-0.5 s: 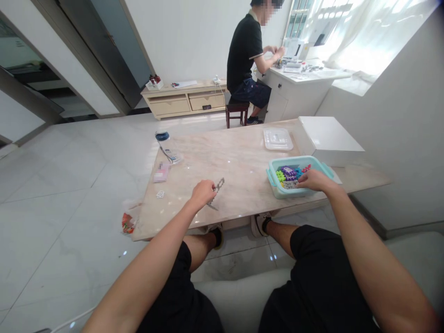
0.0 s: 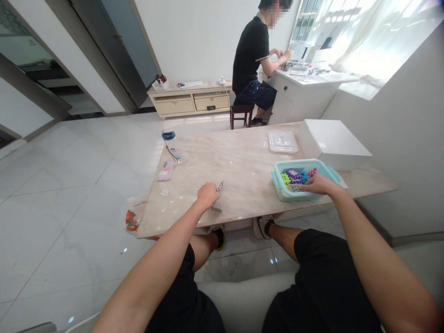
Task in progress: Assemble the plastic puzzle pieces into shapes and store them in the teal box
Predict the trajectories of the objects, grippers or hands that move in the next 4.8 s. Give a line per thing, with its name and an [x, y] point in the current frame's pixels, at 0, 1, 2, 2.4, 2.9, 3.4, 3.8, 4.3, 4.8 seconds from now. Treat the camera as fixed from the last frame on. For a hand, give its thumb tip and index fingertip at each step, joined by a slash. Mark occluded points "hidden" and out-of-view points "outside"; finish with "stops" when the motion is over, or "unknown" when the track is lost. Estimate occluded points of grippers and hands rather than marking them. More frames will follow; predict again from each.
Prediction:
grey two-window puzzle piece: [220, 188] [222, 185] [224, 184] [226, 186] [225, 187] [225, 187] [225, 187] [225, 185] [230, 182]
grey square frame puzzle piece: [295, 187] [284, 165] [230, 176] [226, 180] [225, 180] [225, 181] [227, 180] [228, 177] [234, 173]
solid grey square puzzle piece: [216, 209] [217, 207] [227, 201] stops
left hand: [215, 196]/[216, 196] [219, 195]/[219, 192] [230, 190]/[225, 191] [230, 187]/[226, 192] [231, 187]/[219, 193] [231, 186]/[217, 192] [230, 186]/[219, 192] [224, 197]/[222, 197] [227, 203]/[224, 201]
right hand: [299, 187]/[307, 188] [289, 163]/[289, 161] [233, 173]/[229, 173] [228, 175]/[223, 178] [228, 177]/[222, 180] [227, 178]/[221, 181] [228, 182]/[226, 183] [229, 179]/[226, 179] [233, 177]/[233, 177]

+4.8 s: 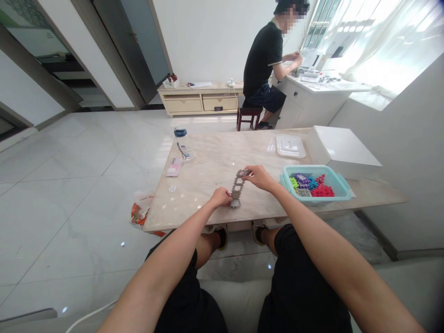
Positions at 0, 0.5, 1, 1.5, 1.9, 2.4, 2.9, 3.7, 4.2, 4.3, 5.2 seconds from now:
grey two-window puzzle piece: [239, 182] [240, 182] [229, 185] [227, 186] [228, 186] [229, 187] [229, 186] [229, 186] [228, 186] [229, 186] [238, 185]
grey square frame puzzle piece: [243, 173] [249, 175] [240, 183] [238, 185] [238, 185] [240, 185] [241, 186] [242, 186] [241, 186] [242, 186] [248, 183]
solid grey square puzzle piece: [235, 203] [227, 197] hidden hidden hidden [212, 194] [210, 190] [209, 189] [208, 189] [209, 188] hidden
solid grey square puzzle piece: [236, 194] [230, 190] [219, 187] [218, 187] [218, 187] [216, 189] [216, 188] [216, 187] [215, 187] [217, 187] hidden
left hand: [234, 203]/[231, 201] [228, 196]/[226, 195] [215, 191]/[214, 190] [212, 189]/[212, 188] [213, 189]/[212, 187] [212, 179]/[208, 182] [213, 197]/[209, 197] [213, 195]/[209, 193] [213, 195]/[208, 192] [213, 194]/[206, 190] [255, 172]/[249, 171]
right hand: [242, 177]/[243, 177] [245, 180]/[250, 181] [239, 186]/[238, 185] [238, 188]/[236, 186] [238, 188]/[237, 186] [240, 190]/[240, 184] [246, 189]/[244, 185] [248, 187]/[245, 186] [248, 187]/[244, 184] [249, 186]/[245, 183] [309, 192]/[311, 190]

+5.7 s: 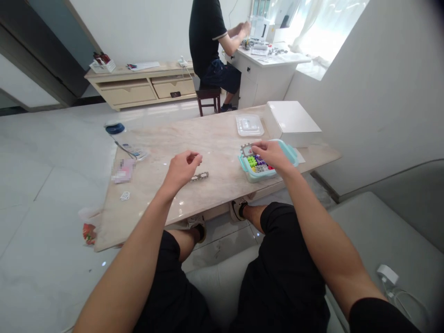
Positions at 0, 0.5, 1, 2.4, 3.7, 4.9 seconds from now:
grey two-window puzzle piece: [196, 177] [195, 179] [194, 180] hidden [185, 177] [195, 166]
grey square frame puzzle piece: [205, 175] [203, 176] [202, 177] [197, 175] hidden [207, 164]
grey square frame puzzle piece: [247, 151] [202, 173] [214, 173] [202, 175] [201, 171] [196, 182]
solid grey square puzzle piece: hidden hidden [170, 188] hidden [174, 209] [171, 191]
left hand: [201, 156]/[200, 159] [199, 171]/[199, 172] [201, 184]/[199, 173] [196, 176]/[194, 180] [181, 187]/[182, 186] [173, 184]/[174, 183]
right hand: [254, 148]/[251, 148] [205, 171]/[205, 171] [214, 172]/[218, 173] [205, 175]/[207, 177] [206, 173]/[206, 174] [210, 165]/[208, 164]

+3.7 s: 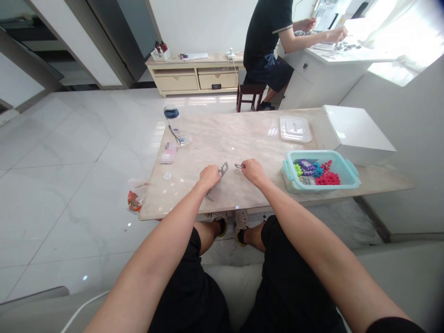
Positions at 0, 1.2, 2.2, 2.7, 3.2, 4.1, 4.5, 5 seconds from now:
grey two-window puzzle piece: [223, 169] [235, 160] hidden hidden hidden [247, 169] stops
grey square frame puzzle piece: hidden [248, 161] [238, 188] stops
grey square frame puzzle piece: [239, 166] [233, 176] stops
solid grey square puzzle piece: [209, 197] [209, 179] [219, 176] [220, 179] [222, 183] [194, 191] [200, 193] [191, 196]
solid grey square puzzle piece: hidden [211, 171] [223, 170] [225, 169] [233, 184] [222, 181] [206, 190] [194, 196]
left hand: [218, 177]/[218, 176] [211, 173]/[211, 172] [217, 170]/[222, 163] [223, 170]/[231, 158] [226, 194]/[226, 179] [195, 198]/[199, 187] [197, 201]/[200, 189] [190, 204]/[193, 194]
right hand: [243, 169]/[241, 170] [250, 162]/[247, 161] [228, 170]/[232, 165] [224, 172]/[228, 175] [232, 190]/[231, 184] [226, 185]/[225, 177] [211, 196]/[209, 187] [198, 202]/[197, 193]

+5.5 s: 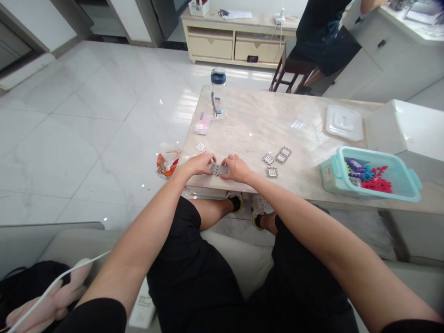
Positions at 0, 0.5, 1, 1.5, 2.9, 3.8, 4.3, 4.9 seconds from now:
grey square frame puzzle piece: [272, 173] [272, 173] [271, 172] [270, 171] [260, 151] [259, 151] [251, 157] [229, 172]
left hand: [210, 173]/[215, 164] [211, 176]/[211, 167] [209, 164]/[207, 164] [247, 181]/[241, 183] [264, 150]/[255, 151] [266, 150]/[255, 149] [247, 150]/[241, 152] [206, 156]/[207, 158]
right hand: [222, 176]/[223, 166] [220, 177]/[222, 166] [242, 173]/[243, 162] [267, 178]/[272, 165] [256, 147]/[256, 153] [258, 148]/[259, 156] [248, 166]/[249, 153] [230, 178]/[228, 168]

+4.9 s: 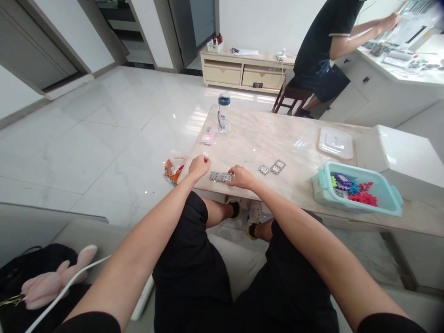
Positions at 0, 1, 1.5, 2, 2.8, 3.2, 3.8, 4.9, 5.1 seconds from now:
grey square frame puzzle piece: [264, 169] [265, 167] [261, 168] [260, 165] [236, 178] [230, 178] [231, 178] hidden hidden
left hand: [209, 162]/[210, 164] [224, 158]/[225, 159] [248, 160]/[246, 163] [256, 162]/[250, 168] [223, 151]/[224, 161] [220, 152]/[222, 161] [226, 158]/[226, 164] [244, 161]/[242, 166] [243, 163]/[241, 166]
right hand: [229, 183]/[228, 174] [262, 170]/[266, 165] [257, 172]/[259, 165] [252, 171]/[253, 161] [237, 183]/[235, 174] [231, 183]/[230, 175] [269, 169]/[277, 164] [277, 175]/[270, 176] [278, 174]/[272, 175]

